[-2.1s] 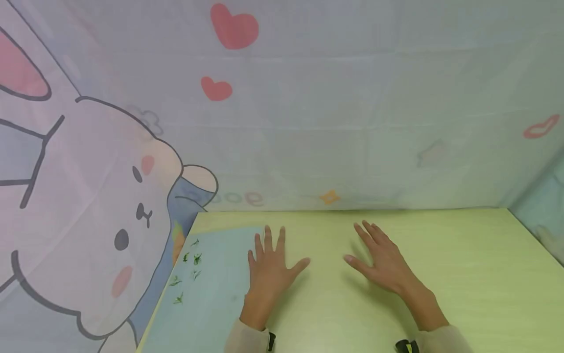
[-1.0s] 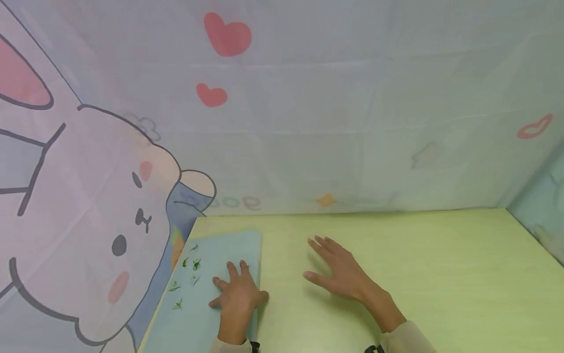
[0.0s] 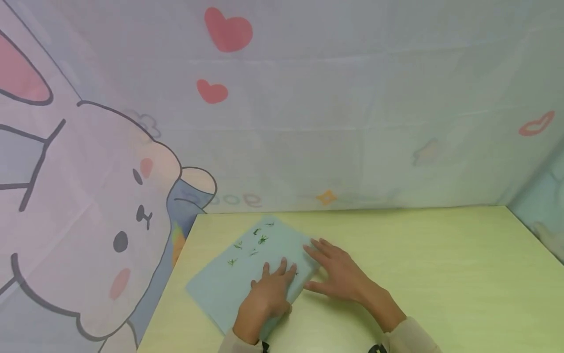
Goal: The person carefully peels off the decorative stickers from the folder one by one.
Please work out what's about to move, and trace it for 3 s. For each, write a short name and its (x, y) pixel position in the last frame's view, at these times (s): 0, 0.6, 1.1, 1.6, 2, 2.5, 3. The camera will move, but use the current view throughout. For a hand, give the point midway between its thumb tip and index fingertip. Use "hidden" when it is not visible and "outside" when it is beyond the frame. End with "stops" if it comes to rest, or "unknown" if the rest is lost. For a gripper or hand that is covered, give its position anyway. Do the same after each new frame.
light blue folder: (256, 278) (276, 272) (283, 277) (294, 280) (303, 283) (310, 286) (315, 287)
thin green sprig sticker: (270, 225) (303, 227) (312, 231) (327, 236) (340, 242) (347, 247) hidden
curved dark green leaf sticker: (256, 231) (288, 229) (297, 232) (311, 236) (324, 240) (330, 244) (332, 246)
pale green forked plant sticker: (239, 245) (267, 237) (278, 239) (289, 240) (300, 242) (306, 246) (307, 245)
left hand: (291, 279) (299, 284) (285, 250) (286, 240) (289, 246) (292, 255) (290, 257)
right hand: (302, 259) (311, 265) (314, 273) (316, 278) (322, 286) (323, 294) (335, 252)

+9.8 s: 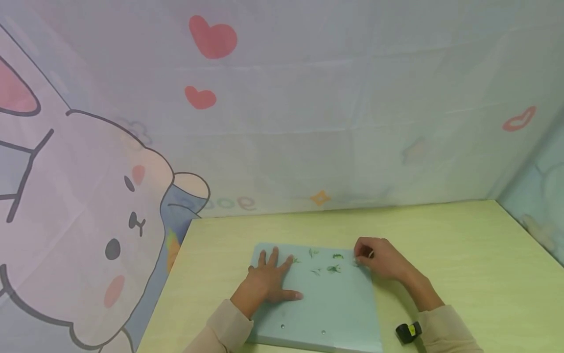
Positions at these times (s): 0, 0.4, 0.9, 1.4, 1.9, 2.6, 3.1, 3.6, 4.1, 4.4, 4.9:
light blue folder: hidden (314, 296) (314, 296) (315, 296) (315, 296) (315, 296) (314, 296) (314, 295) (313, 296) (308, 294) (298, 290)
thin green sprig sticker: (357, 260) (365, 251) (391, 241) (413, 247) (415, 247) (419, 249) stops
curved dark green leaf sticker: (338, 256) (338, 256) (338, 256) (338, 256) (338, 256) (338, 256) (338, 256) (338, 256) (338, 256) (340, 256) (339, 272)
right hand: (350, 253) (359, 243) (385, 236) (404, 244) (407, 245) (413, 243) (388, 235) (365, 237) (349, 245) (345, 249) (338, 262)

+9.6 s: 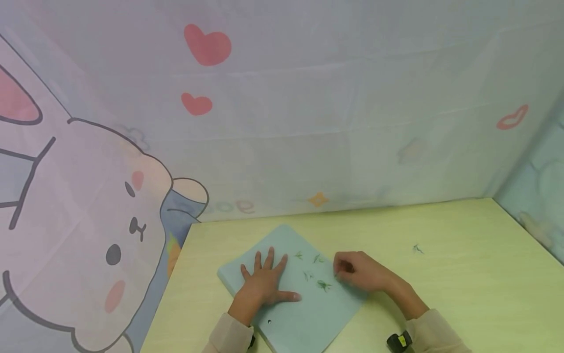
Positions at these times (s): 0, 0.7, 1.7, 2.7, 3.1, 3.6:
curved dark green leaf sticker: (337, 274) (350, 253) (403, 238) (400, 252) hidden hidden
right hand: (332, 268) (344, 248) (396, 235) (395, 243) (381, 241) (346, 249)

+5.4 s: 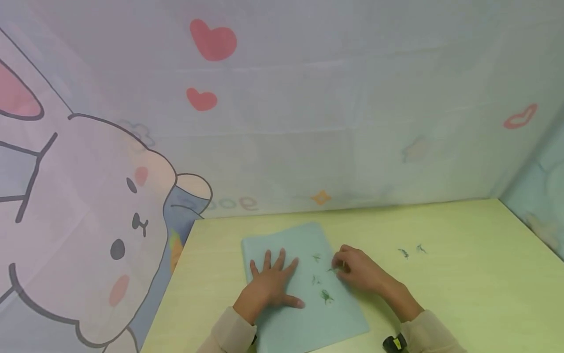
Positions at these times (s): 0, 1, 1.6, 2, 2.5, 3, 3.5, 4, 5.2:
pale green forked plant sticker: (333, 269) (348, 258) (382, 247) (388, 251) stops
right hand: (331, 264) (344, 253) (374, 243) (381, 244) (382, 242) (383, 239) (385, 231) (365, 233) (326, 258)

